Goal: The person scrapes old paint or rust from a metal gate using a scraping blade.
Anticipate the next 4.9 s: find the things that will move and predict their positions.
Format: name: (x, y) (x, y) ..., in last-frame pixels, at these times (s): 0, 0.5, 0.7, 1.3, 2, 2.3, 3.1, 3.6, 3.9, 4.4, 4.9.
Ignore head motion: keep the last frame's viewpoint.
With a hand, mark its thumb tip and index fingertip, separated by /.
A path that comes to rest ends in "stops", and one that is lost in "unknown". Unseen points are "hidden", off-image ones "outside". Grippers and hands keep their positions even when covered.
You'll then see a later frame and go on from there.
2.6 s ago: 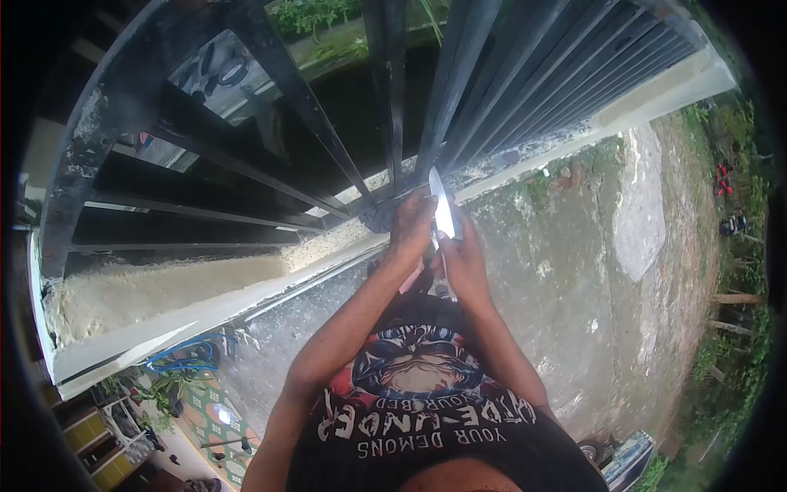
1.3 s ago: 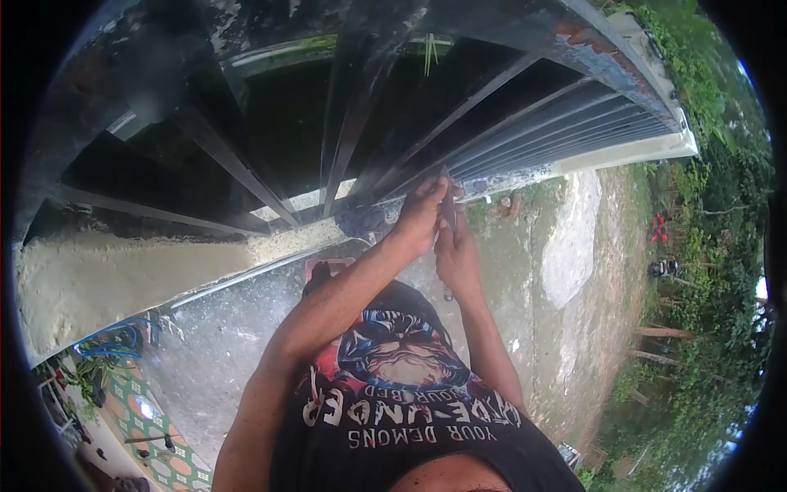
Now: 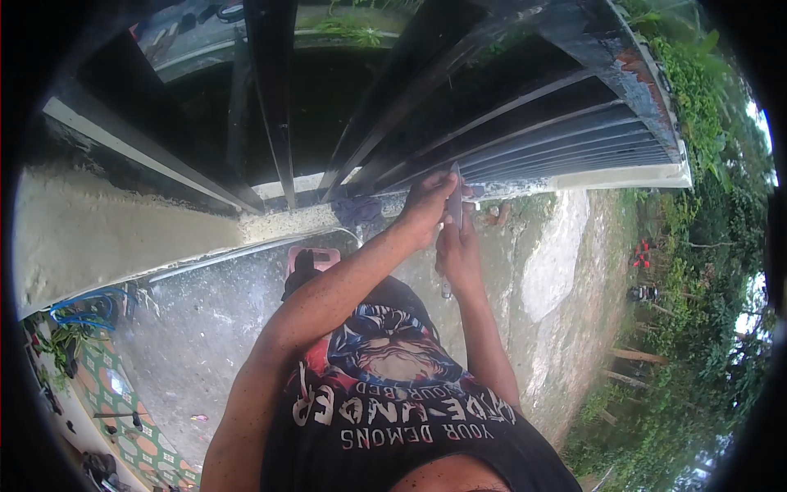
silver metal knife: (454, 214) (461, 215) (458, 216) (460, 235) (454, 218) (459, 209) (445, 236) (450, 192) (436, 185) (437, 187) (406, 198)
left hand: (455, 173)/(463, 181) (465, 173)/(470, 181) (464, 170)/(472, 179) (470, 194)/(471, 197) (467, 169)/(479, 179) (468, 171)/(482, 179) (431, 208)/(425, 209) (434, 223)/(419, 203) (403, 207)/(393, 219) (397, 220)/(384, 235) (388, 222)/(378, 224)
right hand: (450, 215)/(445, 205) (455, 218)/(445, 214) (454, 216)/(445, 215) (453, 237)/(452, 230) (462, 207)/(447, 208) (457, 206)/(455, 195) (441, 237)/(431, 230) (442, 201)/(441, 199) (421, 192)/(424, 191) (418, 206)/(413, 201) (396, 210)/(396, 206)

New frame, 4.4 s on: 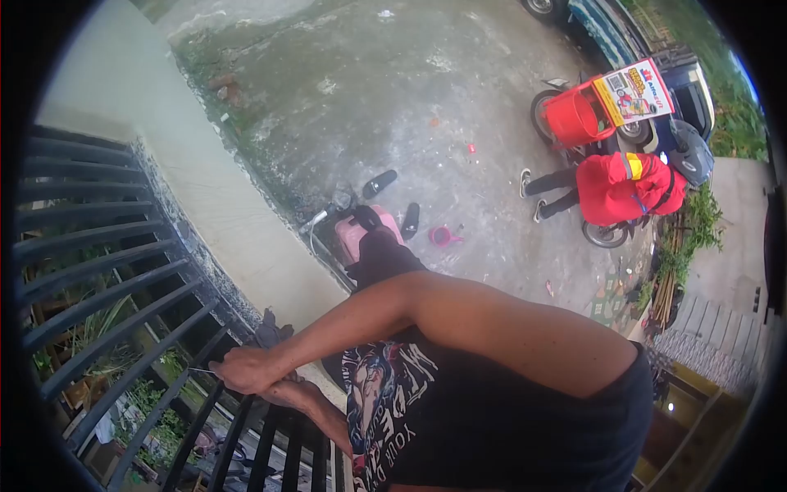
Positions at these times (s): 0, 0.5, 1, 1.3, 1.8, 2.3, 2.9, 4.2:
silver metal knife: (209, 371) (234, 367) (247, 323) (227, 346) (227, 337) (239, 326) (234, 331) (225, 334)
left hand: (253, 375)/(270, 372) (260, 366)/(268, 357) (232, 383)/(222, 380) (227, 383)/(206, 386) (207, 387)/(185, 392) (210, 376)/(189, 381) (213, 372)/(198, 375) (216, 387)/(201, 384)
right hand: (233, 379)/(232, 371) (248, 369)/(246, 363) (253, 330)/(247, 320) (240, 355)/(222, 341) (230, 342)/(221, 332) (241, 328)/(235, 322) (238, 333)/(231, 325) (230, 334)/(227, 331)

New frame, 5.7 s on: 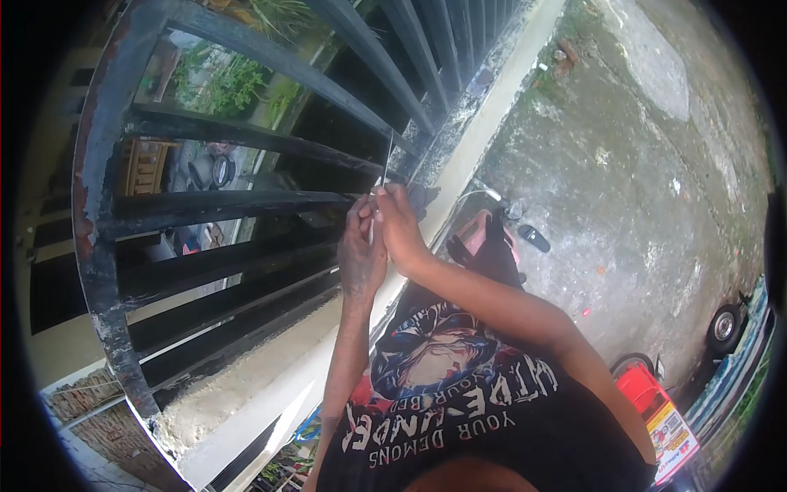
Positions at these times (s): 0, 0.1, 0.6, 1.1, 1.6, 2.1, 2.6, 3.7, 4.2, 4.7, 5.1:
silver metal knife: (384, 180) (383, 179) (373, 181) (403, 175) (396, 168) (440, 152) (427, 105) (434, 105) (424, 100) (425, 102) (420, 97)
left hand: (377, 212)/(366, 197) (382, 218)/(366, 200) (366, 225)/(351, 205) (391, 217)/(380, 205) (382, 218)/(370, 202) (427, 210)/(405, 198) (430, 144)/(417, 147) (403, 117)/(430, 114) (396, 109)/(422, 107) stops
right hand: (381, 188)/(375, 193) (379, 185)/(372, 191) (381, 173)/(356, 193) (408, 171)/(387, 189) (400, 167)/(374, 185) (445, 161)/(440, 175) (438, 102)/(438, 92) (443, 96)/(442, 89) (444, 90)/(438, 85) (442, 93)/(432, 87) (440, 89)/(431, 83)

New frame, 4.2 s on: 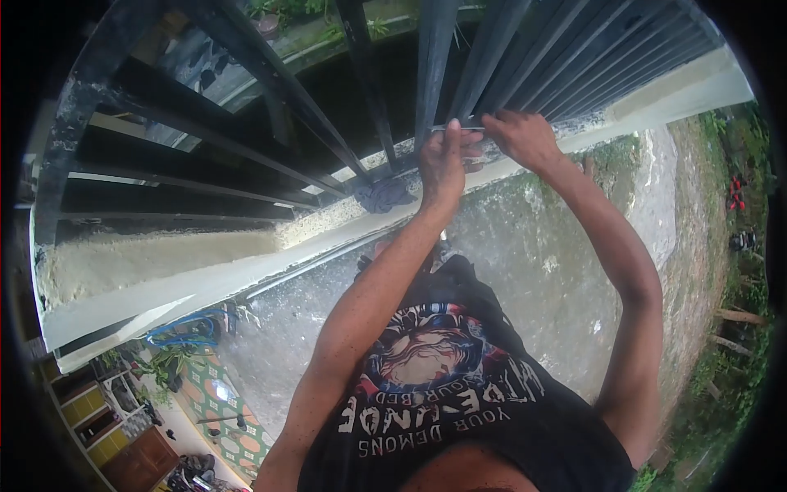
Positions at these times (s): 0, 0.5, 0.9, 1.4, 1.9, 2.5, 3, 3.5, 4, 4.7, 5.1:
left hand: (456, 118)/(471, 131) (457, 120)/(469, 133) (463, 116)/(470, 128) (459, 114)/(469, 127) (457, 116)/(466, 131) (444, 125)/(455, 138) (456, 130)/(461, 145) (455, 120)/(470, 136) (453, 119)/(467, 130) (455, 125)/(463, 136) (465, 114)/(471, 125)
right hand: (495, 133)/(494, 125) (492, 133)/(489, 123) (495, 130)/(493, 120) (494, 127)/(489, 114) (488, 132)/(490, 125) (484, 143)/(491, 141) (490, 144)/(498, 143) (498, 126)/(500, 124) (495, 125)/(497, 120) (494, 126)/(492, 118) (501, 120)/(497, 108)

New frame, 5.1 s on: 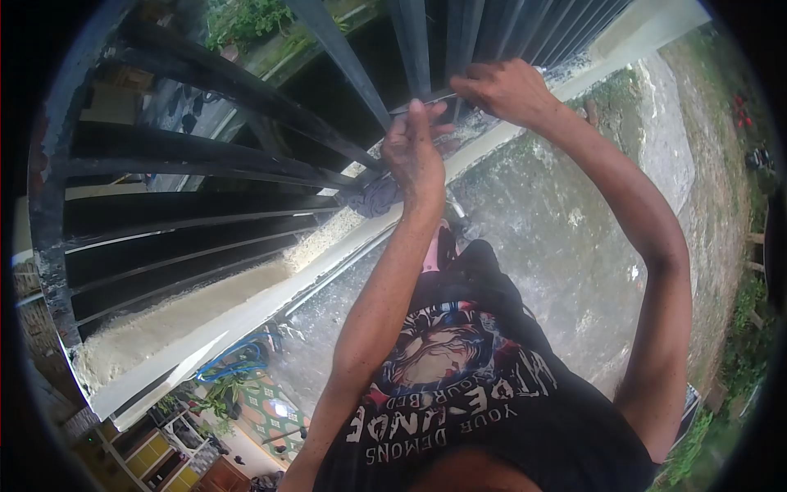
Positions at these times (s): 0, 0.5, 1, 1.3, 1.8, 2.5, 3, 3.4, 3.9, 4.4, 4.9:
silver metal knife: (444, 98) (440, 116) (442, 119) (443, 118) (440, 123) (445, 122) (433, 119) (432, 127) (427, 123) (430, 124) (433, 142)
left hand: (416, 104)/(431, 111) (413, 117)/(430, 125) (417, 117)/(434, 126) (416, 115)/(434, 125) (416, 119)/(430, 129) (417, 122)/(431, 130) (405, 128)/(419, 132) (400, 130)/(415, 134) (374, 139)/(399, 142) (383, 137)/(404, 142) (395, 145)/(411, 153)
right hand: (465, 95)/(457, 83) (461, 112)/(461, 105) (459, 118)/(456, 106) (462, 115)/(463, 108) (460, 117)/(457, 110) (461, 119)/(460, 112) (447, 123)/(448, 109) (443, 129)/(444, 114) (441, 120)/(437, 107) (447, 125)/(449, 115) (454, 142)/(451, 132)

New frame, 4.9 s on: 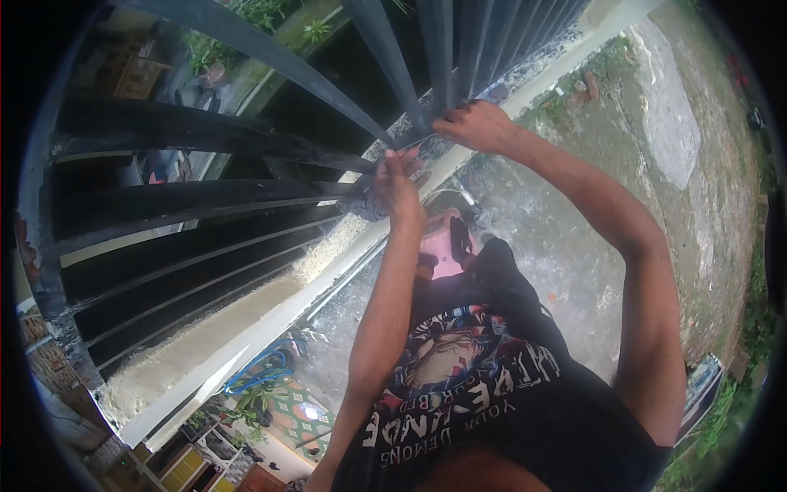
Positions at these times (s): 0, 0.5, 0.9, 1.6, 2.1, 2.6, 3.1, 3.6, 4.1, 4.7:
silver metal knife: (427, 139) (426, 193) (419, 209) (398, 201) (400, 198) (402, 203) (404, 203) (408, 196) (404, 198) (415, 208)
left hand: (387, 148)/(405, 153) (398, 172)/(409, 175) (379, 175)/(402, 163) (359, 152)/(379, 146) (362, 152)/(382, 143) (358, 155)/(382, 146) (361, 154)/(384, 145) (364, 149)/(388, 139) (360, 150)/(385, 141) (348, 150)/(381, 128)
right hand: (448, 137)/(444, 127) (446, 219)/(439, 185) (412, 225)/(412, 185) (377, 222)/(390, 169) (385, 221)/(393, 166) (388, 230)/(392, 172) (388, 227)/(378, 168) (391, 226)/(382, 163) (384, 228)/(379, 167) (384, 214)/(385, 170)

